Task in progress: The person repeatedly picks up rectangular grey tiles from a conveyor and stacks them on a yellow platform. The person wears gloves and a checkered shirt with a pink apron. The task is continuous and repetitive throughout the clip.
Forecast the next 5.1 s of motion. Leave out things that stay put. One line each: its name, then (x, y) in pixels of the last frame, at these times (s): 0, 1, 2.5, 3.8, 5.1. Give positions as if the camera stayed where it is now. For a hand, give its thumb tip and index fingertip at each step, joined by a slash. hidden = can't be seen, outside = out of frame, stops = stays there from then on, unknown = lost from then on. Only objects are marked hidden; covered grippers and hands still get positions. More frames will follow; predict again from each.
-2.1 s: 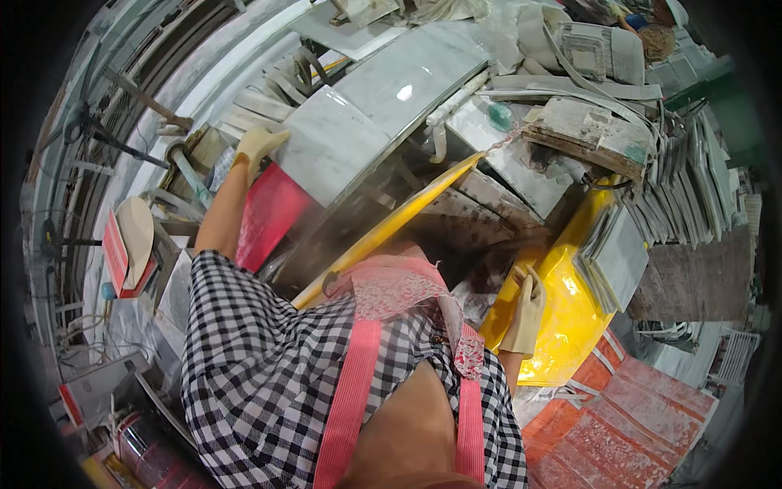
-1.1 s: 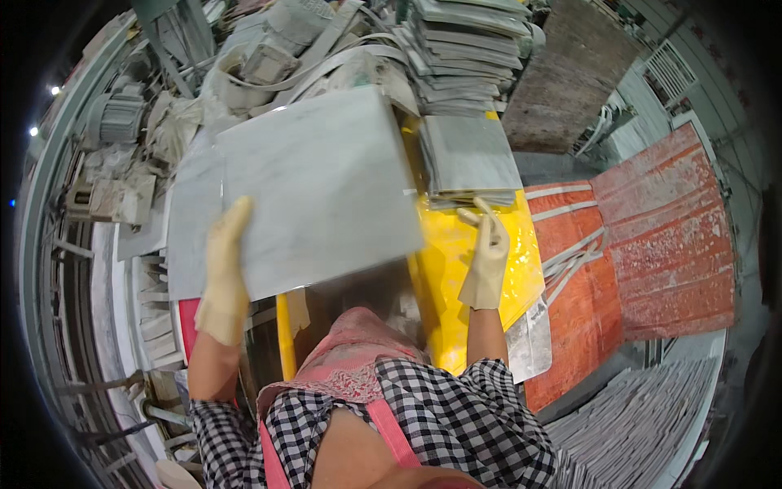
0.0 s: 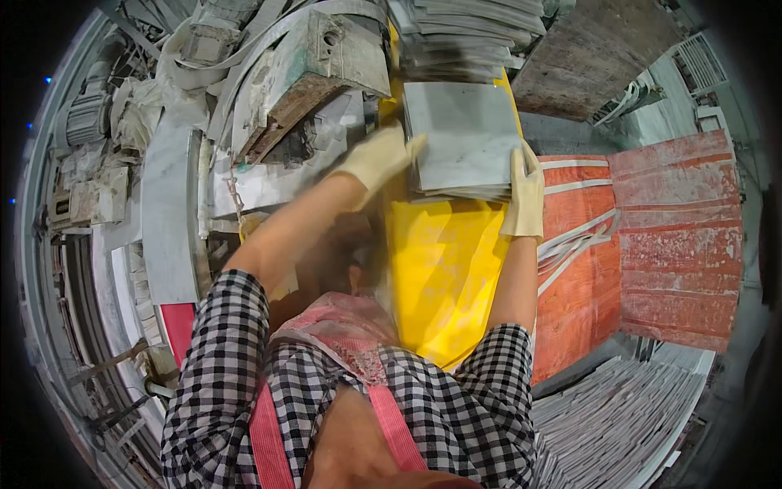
grey marble tile: (463, 134) (465, 118) stops
left hand: (431, 135)/(398, 128) (188, 272)/(179, 259) (204, 301)/(180, 296) (209, 290)/(192, 281) (212, 303)/(194, 296)
right hand: (517, 148)/(517, 140) (413, 217)/(409, 188) (378, 256)/(396, 256) (382, 244)/(394, 238) (379, 247)/(393, 242)

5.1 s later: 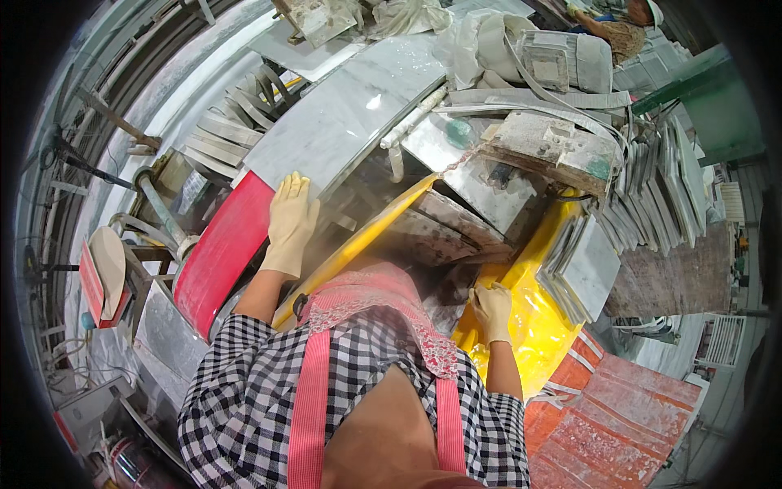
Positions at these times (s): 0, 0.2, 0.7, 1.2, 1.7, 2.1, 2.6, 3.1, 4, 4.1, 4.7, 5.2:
left hand: (314, 200)/(304, 178) (313, 196)/(305, 186) (310, 196)/(303, 192) (306, 201)/(297, 199) (297, 194)/(289, 194) (292, 196)/(284, 200) (291, 198)/(282, 205) (291, 201)/(283, 210) (326, 196)/(318, 192) (322, 199)/(317, 197) (311, 210)/(307, 208) (309, 213)/(305, 214)
right hand: (470, 289)/(479, 294) (470, 290)/(479, 294) (470, 291)/(478, 302) (468, 292)/(478, 300) (468, 287)/(474, 298) (470, 289)/(475, 299) (470, 288)/(476, 299) (471, 287)/(478, 298) (485, 235)/(489, 235) (485, 233)/(489, 234) (489, 236)/(493, 236) (492, 239)/(496, 239)

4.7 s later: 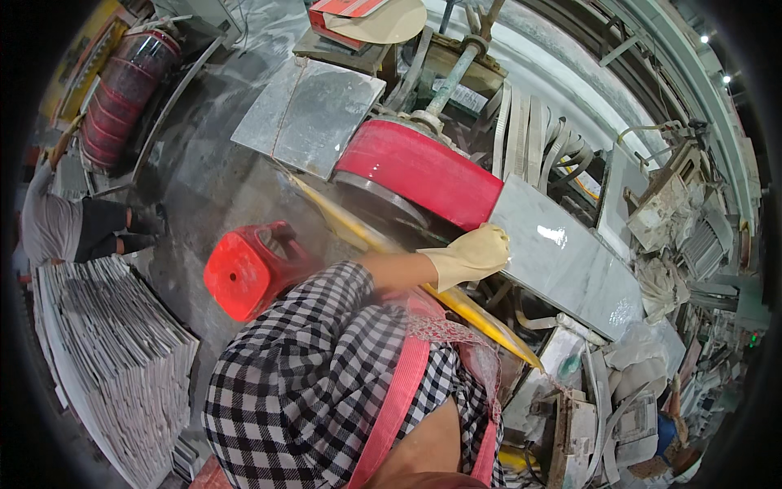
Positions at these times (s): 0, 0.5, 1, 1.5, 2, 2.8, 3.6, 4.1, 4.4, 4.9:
left hand: (493, 260)/(492, 254) (490, 258)/(487, 252) (491, 251)/(487, 248) (496, 232)/(488, 226) (493, 225)/(484, 215) (485, 223)/(481, 215) (479, 226)/(486, 218) (502, 223)/(497, 214) (498, 236)/(492, 234) (409, 270)/(402, 270)
right hand: (479, 395)/(478, 398) (476, 398)/(477, 401) (443, 419)/(443, 422) (441, 411)/(437, 413) (440, 408)/(436, 408) (443, 409)/(438, 413) (452, 410)/(448, 416) (443, 386)/(438, 397) (438, 396)/(434, 408) (434, 393)/(435, 405)

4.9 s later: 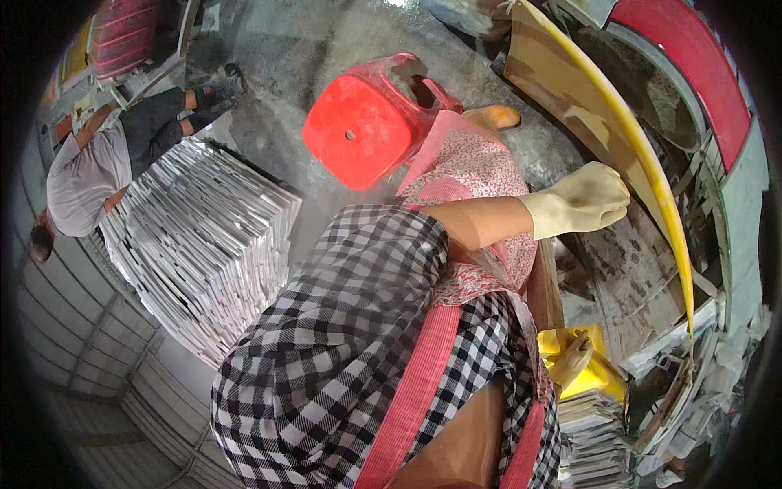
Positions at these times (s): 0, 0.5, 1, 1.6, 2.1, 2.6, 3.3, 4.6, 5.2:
left hand: (619, 210)/(609, 206) (596, 177)/(584, 173) (583, 155)/(576, 153) (637, 204)/(637, 196) (639, 236)/(640, 226) (637, 239)/(636, 229) (636, 251)/(636, 242) (645, 256)/(646, 245) (725, 200)/(747, 173)
right hand: (585, 331)/(579, 337) (611, 302)/(599, 311) (616, 296)/(607, 303) (620, 297)/(608, 301) (617, 296)/(607, 298) (612, 297)/(606, 299) (610, 303)/(601, 305) (601, 311)/(592, 315) (594, 315)/(584, 319)

